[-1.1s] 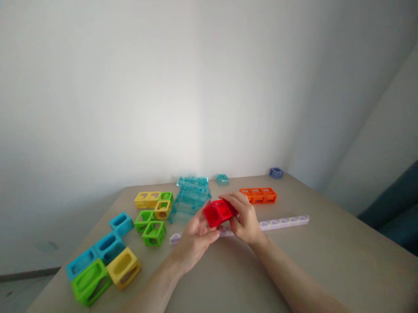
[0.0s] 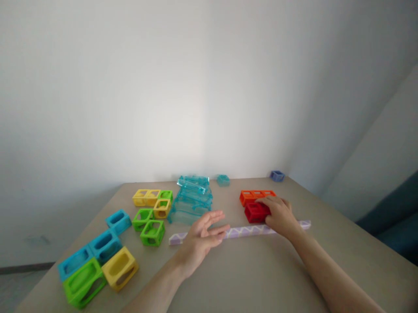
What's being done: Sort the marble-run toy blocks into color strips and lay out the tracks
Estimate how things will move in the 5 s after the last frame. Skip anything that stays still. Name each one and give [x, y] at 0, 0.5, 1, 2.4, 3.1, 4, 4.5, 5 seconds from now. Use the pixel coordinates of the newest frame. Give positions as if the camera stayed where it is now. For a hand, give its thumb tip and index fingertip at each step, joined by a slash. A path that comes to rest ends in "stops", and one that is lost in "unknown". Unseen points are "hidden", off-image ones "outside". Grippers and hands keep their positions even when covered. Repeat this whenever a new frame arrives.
blue cube block: [118, 222] [118, 222] [118, 222] [118, 222] [118, 222] [122, 218] [110, 223] [108, 217]
blue cube block: [104, 246] [104, 246] [104, 246] [104, 246] [104, 246] [112, 234] [103, 231] [92, 227]
blue cube block: [75, 263] [75, 263] [75, 263] [75, 263] [75, 263] [90, 265] [92, 274] [96, 265]
green cube block: [85, 283] [85, 283] [85, 283] [87, 282] [85, 281] [105, 262] [110, 259] [115, 255]
green cube block: [143, 219] [143, 219] [143, 219] [143, 219] [143, 219] [140, 211] stops
green cube block: [153, 232] [153, 232] [153, 232] [153, 232] [153, 232] [145, 222] [146, 218] [146, 216]
yellow two-cube strip: [146, 197] [146, 197] [146, 197] [146, 197] [146, 197] [154, 190] stops
left hand: [224, 236]/[223, 213] [228, 244]/[231, 225] [211, 223]/[222, 232] [231, 236]/[244, 272] [100, 297]/[115, 290] [119, 226]/[121, 219] [113, 224]/[110, 226] [106, 219]/[104, 219]
right hand: [272, 215]/[256, 201] [269, 210]/[258, 199] [175, 230]/[164, 229] [86, 308]/[105, 277] [84, 305]/[98, 290] [93, 289]/[117, 258] [103, 274]/[121, 252] [115, 263]/[123, 249]

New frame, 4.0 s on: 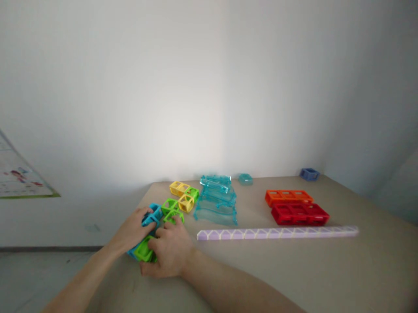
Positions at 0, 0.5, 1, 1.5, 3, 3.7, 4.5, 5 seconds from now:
blue cube block: [155, 213] [146, 217] [144, 212] [133, 198] hidden [239, 217] [238, 214] [234, 217]
blue cube block: [148, 227] [141, 224] [133, 220] [124, 215] hidden [222, 230] [206, 215] [208, 216]
blue cube block: [133, 251] [135, 259] [137, 252] [113, 240] hidden [214, 260] [198, 245] [199, 246]
green cube block: [145, 250] [148, 247] [151, 245] [153, 235] [163, 242] stops
left hand: [153, 220]/[154, 214] [149, 218]/[146, 220] [143, 214]/[141, 213] [121, 210]/[130, 206] unknown
right hand: [138, 271]/[154, 247] [144, 259]/[156, 242] [153, 252]/[158, 240] [145, 242]/[158, 232] [172, 217]/[171, 212] [242, 210]/[236, 207] [247, 219]/[243, 203] [237, 227]/[244, 205]

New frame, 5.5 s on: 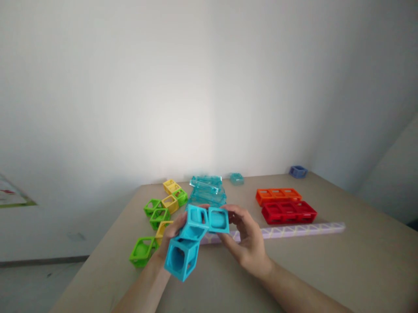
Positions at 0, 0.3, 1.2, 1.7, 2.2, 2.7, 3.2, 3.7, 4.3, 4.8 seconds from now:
blue cube block: [218, 220] [221, 223] [227, 217] [224, 220] [210, 211] [203, 206] [199, 204] [212, 209] [212, 220] [215, 221]
blue cube block: [195, 223] [190, 214] [204, 219] [203, 219] [189, 212] [184, 214] [180, 210] [193, 214] [193, 224] [197, 227]
blue cube block: [182, 258] [189, 246] [212, 244] [214, 246] [210, 232] [211, 228] [225, 208] [231, 205] [233, 217] [236, 216]
left hand: [189, 209]/[200, 208] [188, 206]/[195, 199] [211, 224]/[210, 210] [215, 231]/[208, 211] [201, 215]/[199, 205] [192, 207]/[196, 207] [189, 206]/[186, 203] [202, 218]/[194, 205] [202, 217]/[202, 210] [204, 216]/[208, 212]
right hand: [221, 232]/[225, 210] [223, 229]/[229, 210] [226, 218]/[231, 208] [222, 225]/[227, 210] [212, 243]/[222, 203] [215, 235]/[218, 208] [231, 216]/[233, 194] [238, 204]/[233, 195] [226, 233]/[232, 201] [228, 225]/[235, 202]

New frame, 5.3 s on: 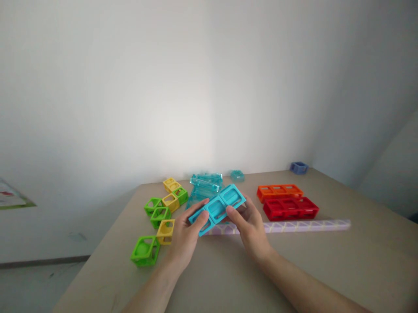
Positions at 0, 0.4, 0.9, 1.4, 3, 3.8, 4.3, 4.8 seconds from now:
long lilac zigzag-patterned stick: [272, 227] [272, 227] [272, 227] [272, 230] [275, 280] stops
blue cube block: [216, 210] [215, 211] [210, 208] [204, 205] [308, 247] [326, 235] stops
blue cube block: [201, 221] [199, 222] [194, 220] [189, 218] [283, 244] [301, 234] stops
blue cube block: [233, 198] [231, 199] [225, 197] [218, 192] hidden [346, 230] stops
right hand: [229, 206]/[230, 194] [227, 209]/[231, 195] [235, 209]/[229, 204] [227, 233]/[229, 230] [307, 246]/[273, 226] [273, 208]/[270, 194] [281, 209]/[274, 197] [278, 207]/[278, 192]

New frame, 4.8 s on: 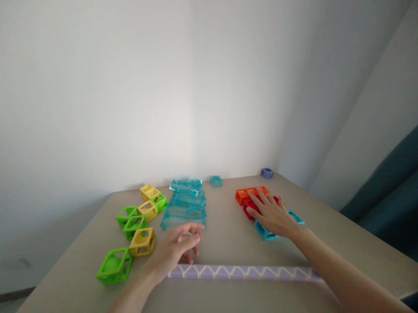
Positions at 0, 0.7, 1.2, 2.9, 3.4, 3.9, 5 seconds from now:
long lilac zigzag-patterned stick: [245, 272] [245, 272] [243, 276] [231, 243] [124, 193] [90, 237] [78, 257]
green cube block: [115, 266] [115, 266] [115, 266] [115, 266] [115, 266] [115, 266] [147, 265]
yellow cube block: [142, 242] [142, 242] [142, 242] [142, 242] [142, 242] [142, 242] [159, 232]
green cube block: [135, 226] [135, 226] [135, 226] [135, 226] [135, 226] [135, 226] [143, 220]
left hand: [200, 234]/[205, 228] [204, 238]/[206, 234] [190, 236]/[193, 238] [189, 231]/[197, 256] [123, 213]/[142, 207] [74, 273]/[69, 275] [155, 240]/[151, 248]
right hand: [249, 207]/[249, 194] [236, 214]/[228, 205] [198, 254]/[190, 251] [169, 275]/[176, 267] [188, 255]/[174, 246] [183, 249]/[171, 246] [178, 244]/[172, 228]

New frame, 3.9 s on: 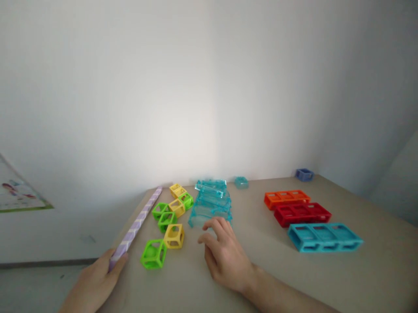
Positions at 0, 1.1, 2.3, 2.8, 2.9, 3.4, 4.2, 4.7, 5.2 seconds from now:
long lilac zigzag-patterned stick: [135, 227] [130, 243] stops
green cube block: [154, 254] [181, 258] [194, 269] [195, 280] [195, 281] [199, 279] [199, 273] [198, 276] [204, 242]
yellow cube block: [174, 236] [187, 229] [190, 228] [190, 229] [190, 228] [192, 226] [186, 227] stops
green cube block: [161, 211] [161, 211] hidden [165, 215] [165, 214] [166, 212] [163, 214] [152, 210] [179, 217]
green cube block: [167, 221] [175, 216] [176, 223] [176, 221] [175, 221] [178, 219] [176, 217] [178, 216] hidden
green cube block: [186, 201] [186, 197] [185, 198] [185, 197] [184, 197] [183, 197] [180, 195] stops
yellow two-cube strip: [178, 190] [173, 192] [172, 193] [171, 193] [170, 193] [170, 193] [163, 199] stops
left hand: [125, 253]/[121, 254] [184, 235]/[181, 242] [173, 210]/[172, 219] [167, 217]/[172, 205] [168, 215]/[170, 205] [172, 212]/[169, 205] [166, 211]/[169, 205] [161, 201]/[158, 201] [176, 215]/[184, 204]
right hand: [211, 249]/[200, 244] [206, 243]/[199, 226] [206, 263]/[192, 262] [203, 279]/[201, 278] [204, 282]/[202, 279] [206, 280]/[208, 279] [209, 273]/[208, 273] [210, 276]/[209, 278] [214, 245]/[219, 247]

